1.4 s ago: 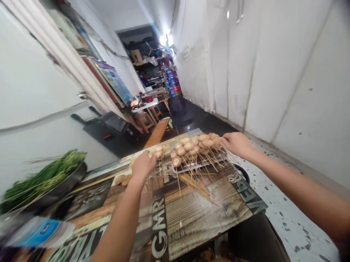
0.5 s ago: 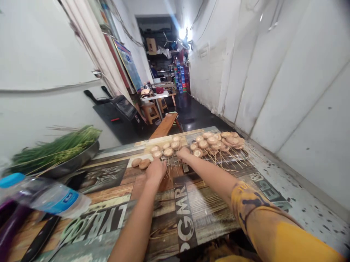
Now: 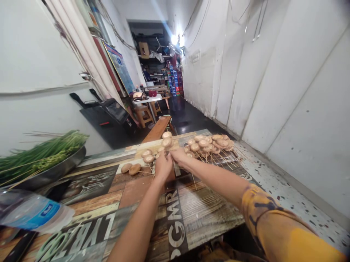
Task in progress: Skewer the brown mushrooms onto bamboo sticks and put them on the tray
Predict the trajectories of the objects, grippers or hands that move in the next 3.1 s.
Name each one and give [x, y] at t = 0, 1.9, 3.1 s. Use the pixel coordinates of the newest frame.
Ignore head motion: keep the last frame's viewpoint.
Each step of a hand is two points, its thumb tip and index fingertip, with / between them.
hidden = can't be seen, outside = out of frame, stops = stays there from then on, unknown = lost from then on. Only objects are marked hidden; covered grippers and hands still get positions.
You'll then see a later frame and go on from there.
mushroom skewer with pale caps: [167, 141] [207, 141] hidden
left hand: [169, 154]/[168, 150] [203, 138]/[200, 142] [178, 145]/[178, 150]
right hand: [168, 149]/[170, 154] [219, 141]/[222, 144] [227, 136]/[232, 140]

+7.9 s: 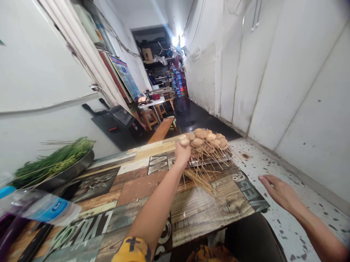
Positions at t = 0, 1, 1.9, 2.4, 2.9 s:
mushroom skewer with pale caps: [184, 141] [183, 138] [173, 134] [187, 144] hidden
left hand: [190, 145]/[187, 142] [185, 141]/[177, 134] [181, 146]/[180, 137] [182, 141]/[184, 137] [175, 139]/[177, 142]
right hand: [259, 177]/[259, 182] [267, 186]/[265, 192] [186, 159]/[183, 149] [190, 155]/[191, 151] [245, 174]/[231, 170]

